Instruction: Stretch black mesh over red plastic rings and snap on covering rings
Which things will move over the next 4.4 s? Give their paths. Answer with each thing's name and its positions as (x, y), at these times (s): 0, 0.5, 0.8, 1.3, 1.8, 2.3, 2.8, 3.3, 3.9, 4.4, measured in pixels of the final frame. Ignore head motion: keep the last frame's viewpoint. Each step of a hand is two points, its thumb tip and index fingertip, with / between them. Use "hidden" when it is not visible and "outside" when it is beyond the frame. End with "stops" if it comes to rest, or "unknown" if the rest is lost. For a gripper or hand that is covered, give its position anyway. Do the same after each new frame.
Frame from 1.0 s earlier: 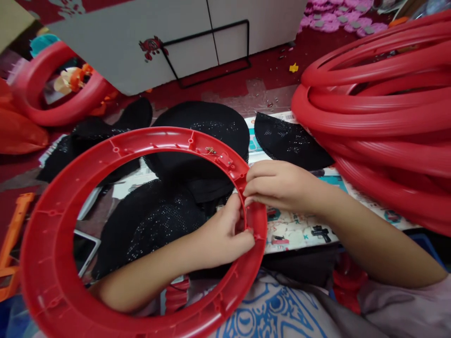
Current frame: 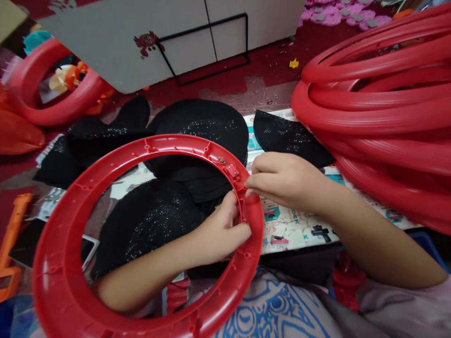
red plastic ring: (148, 241) (142, 236) (129, 235) (134, 241) (140, 237) (142, 241) (145, 241) (134, 244) (103, 245) (174, 264)
left hand: (251, 225)/(252, 199) (252, 231)/(253, 204) (252, 212)/(246, 184) (251, 215)/(248, 192) (254, 230)/(255, 206) (252, 218)/(247, 203) (256, 217)/(252, 198) (248, 207)/(245, 188) (247, 205)/(243, 185) (256, 220)/(256, 204)
right hand: (249, 185)/(253, 187) (244, 192)/(251, 191) (242, 190)/(251, 190) (248, 186)/(243, 187) (247, 188)/(245, 190) (243, 197)/(243, 202) (245, 186)/(241, 188) (242, 194)/(234, 200) (245, 184)/(238, 182) (260, 142)/(259, 175)

